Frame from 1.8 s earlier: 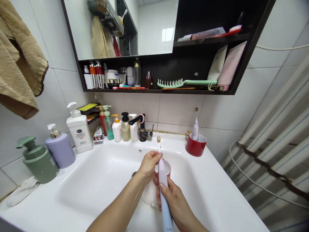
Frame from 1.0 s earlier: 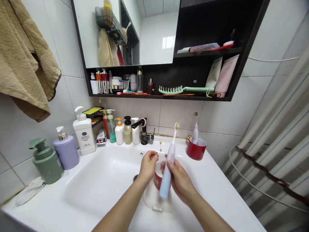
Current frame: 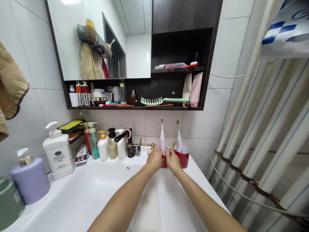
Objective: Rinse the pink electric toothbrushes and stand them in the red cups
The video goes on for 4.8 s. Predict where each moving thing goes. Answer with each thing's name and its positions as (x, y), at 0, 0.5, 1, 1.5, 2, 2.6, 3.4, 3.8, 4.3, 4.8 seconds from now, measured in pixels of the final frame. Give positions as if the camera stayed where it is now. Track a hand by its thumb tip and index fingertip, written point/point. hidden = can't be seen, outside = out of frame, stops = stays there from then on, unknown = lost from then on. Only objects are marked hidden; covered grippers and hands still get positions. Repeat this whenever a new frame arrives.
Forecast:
pink Hello Kitty electric toothbrush: (179, 142) (179, 142) (179, 142) (179, 142) (186, 157) (145, 184) (146, 194) (140, 206) (139, 210) (142, 206)
red cup with gold ornament: (182, 157) (182, 157) (182, 157) (175, 160) (186, 172) (149, 201) (148, 196) stops
toothbrush head with dark bristles: (178, 124) (178, 124) (178, 124) (178, 124) (188, 132) (144, 153) (139, 149) (129, 159) (127, 161) hidden
left hand: (162, 159)/(164, 156) (162, 156)/(165, 150) (167, 151)/(153, 130) (145, 149)/(155, 170) (149, 182)/(150, 190) (143, 180)/(140, 168) (140, 170)/(142, 168) (132, 169)/(133, 169) (132, 169)/(132, 170) unknown
right hand: (166, 150)/(166, 148) (167, 150)/(168, 147) (166, 147)/(176, 129) (172, 146)/(172, 154) (183, 172)/(185, 174) (146, 207)/(148, 210) (144, 196)/(141, 195) (138, 207)/(138, 214) (138, 206)/(139, 216) (139, 208)/(138, 214)

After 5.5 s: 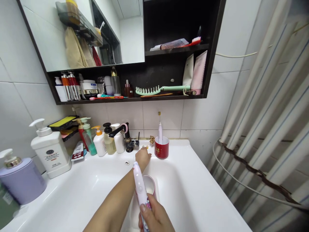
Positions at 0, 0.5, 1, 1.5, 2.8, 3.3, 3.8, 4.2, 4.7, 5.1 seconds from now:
pink and blue electric toothbrush: (160, 135) (160, 135) (160, 135) (160, 135) (160, 135) (160, 135) (160, 135) (159, 132) (158, 159) (151, 170)
pink Hello Kitty electric toothbrush: (142, 193) (139, 202) (137, 207) (139, 205) (148, 175) (163, 169) (186, 141) (180, 138) stops
red cup with gold ornament: (162, 148) (162, 148) (162, 148) (162, 148) (162, 148) (162, 148) (162, 148) (160, 146) (158, 177) (152, 194)
red cup with gold ornament: (149, 188) (149, 188) (149, 188) (149, 188) (147, 200) (167, 195) (186, 160) (181, 153) stops
toothbrush head with yellowish bristles: (159, 116) (159, 116) (159, 116) (159, 116) (159, 116) (159, 116) (159, 116) (159, 116) (161, 134) (156, 135)
toothbrush head with yellow bristles: (137, 154) (132, 154) (122, 156) (127, 157) (151, 137) (164, 139) (186, 119) (180, 118) stops
left hand: (149, 154)/(147, 152) (134, 163)/(135, 165) (127, 160)/(127, 164) (134, 163)/(134, 166) (142, 204)/(146, 197) (164, 203)/(168, 200) (185, 158)/(187, 159) (171, 149)/(172, 143) (155, 181)/(157, 180) (147, 201)/(151, 202)
right hand: (140, 201)/(136, 201) (136, 210)/(135, 204) (134, 210)/(134, 214) (136, 206)/(136, 213) (144, 171)/(144, 170) (163, 171)/(160, 170) (184, 142)/(182, 141) (180, 139)/(179, 139) (157, 157)/(157, 156) (147, 164)/(148, 165)

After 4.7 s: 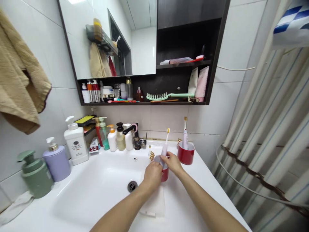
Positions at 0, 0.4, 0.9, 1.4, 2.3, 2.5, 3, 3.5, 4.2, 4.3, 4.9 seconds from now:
pink and blue electric toothbrush: (164, 157) (157, 164) (158, 198) (152, 192) (151, 194) (151, 196) (154, 189) (154, 184) (152, 194) (151, 194) (154, 193)
red cup with gold ornament: (163, 171) (157, 186) (157, 178) stops
toothbrush head with yellowish bristles: (168, 134) (163, 134) (148, 154) (140, 154) (139, 156) (139, 156) (149, 147) (150, 148) stops
toothbrush head with dark bristles: (150, 149) (150, 149) (150, 149) (150, 149) (150, 149) (150, 149) (150, 149) (147, 150) (141, 152) (139, 155) (142, 153)
left hand: (161, 172)/(162, 172) (154, 187)/(158, 189) (151, 160)/(154, 163) (145, 160)/(146, 163) (144, 160)/(144, 163) (144, 160)/(145, 162) (152, 151)/(152, 153) (154, 149)/(152, 148) (144, 159)/(145, 161) (145, 159)/(145, 161) (149, 161)/(148, 163)
right hand: (163, 153)/(163, 152) (155, 157)/(156, 158) (153, 181)/(151, 191) (146, 186)/(146, 192) (146, 185)/(145, 190) (147, 184)/(146, 191) (150, 182)/(148, 188) (152, 182)/(148, 183) (147, 190)/(146, 196) (147, 190)/(146, 195) (148, 186)/(148, 192)

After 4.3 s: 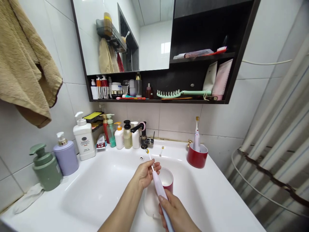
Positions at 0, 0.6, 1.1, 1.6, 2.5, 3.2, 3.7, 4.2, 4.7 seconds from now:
pink and blue electric toothbrush: (162, 198) (165, 197) (165, 195) (167, 195) (166, 197) (166, 198) (166, 197) (166, 168) (169, 164)
red cup with gold ornament: (166, 182) (166, 182) (166, 182) (166, 182) (166, 182) (166, 182) (166, 182) (166, 189) (170, 182)
toothbrush head with dark bristles: (149, 155) (152, 153) (155, 151) (158, 152) (157, 151) (156, 151) (156, 149) (166, 136) (169, 137)
left hand: (155, 159)/(155, 162) (159, 162)/(158, 164) (159, 160)/(162, 165) (160, 160)/(164, 166) (162, 160)/(163, 164) (163, 161)/(163, 164) (161, 159)/(163, 161) (161, 190)/(166, 183) (167, 182)/(171, 182)
right hand: (159, 193)/(157, 199) (160, 189)/(160, 196) (161, 187)/(161, 193) (162, 189)/(160, 190) (161, 189)/(160, 192) (162, 186)/(159, 191) (164, 184)/(161, 192) (164, 161)/(163, 164) (168, 159)/(165, 158)

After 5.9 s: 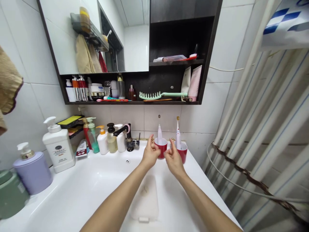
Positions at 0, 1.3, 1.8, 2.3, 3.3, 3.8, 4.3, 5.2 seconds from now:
pink Hello Kitty electric toothbrush: (178, 140) (170, 167) (138, 169) (149, 198) (144, 195) (142, 191) (145, 188) (143, 196)
red cup with gold ornament: (182, 153) (163, 181) (148, 185) (149, 183) stops
toothbrush head with yellowish bristles: (146, 151) (146, 151) (146, 151) (146, 151) (146, 151) (146, 151) (141, 152) (129, 154)
toothbrush head with yellow bristles: (178, 121) (178, 142) (126, 140) (142, 149) (130, 153) (141, 149) stops
right hand: (166, 151)/(171, 139) (164, 185)/(165, 186) (148, 190)/(149, 191) (151, 179)/(149, 171) (139, 193)/(138, 193) (141, 194)/(137, 192) (144, 191)/(139, 184) (139, 197)/(136, 199)

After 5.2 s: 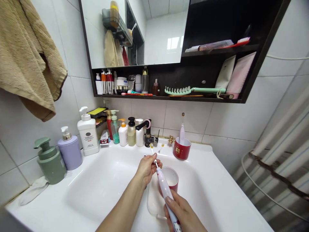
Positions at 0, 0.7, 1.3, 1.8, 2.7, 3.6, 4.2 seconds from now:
pink Hello Kitty electric toothbrush: (167, 195) (169, 198) (171, 197) (172, 196) (172, 197) (177, 169) (212, 146)
red cup with gold ornament: (170, 180) (170, 180) (170, 180) (170, 180) (170, 180) (178, 194) (209, 167)
toothbrush head with yellowish bristles: (153, 150) (154, 151) (158, 150) (160, 151) (160, 149) (180, 143) (217, 125)
left hand: (157, 154)/(155, 158) (157, 154)/(156, 158) (162, 157)/(163, 160) (166, 159)/(166, 163) (166, 158)/(168, 161) (175, 192)/(179, 192) (210, 161)/(212, 163)
right hand: (165, 195)/(161, 197) (168, 194)/(164, 198) (168, 192)/(165, 195) (168, 191)/(165, 193) (169, 189)/(166, 194) (178, 169)/(174, 168) (208, 147)/(207, 146)

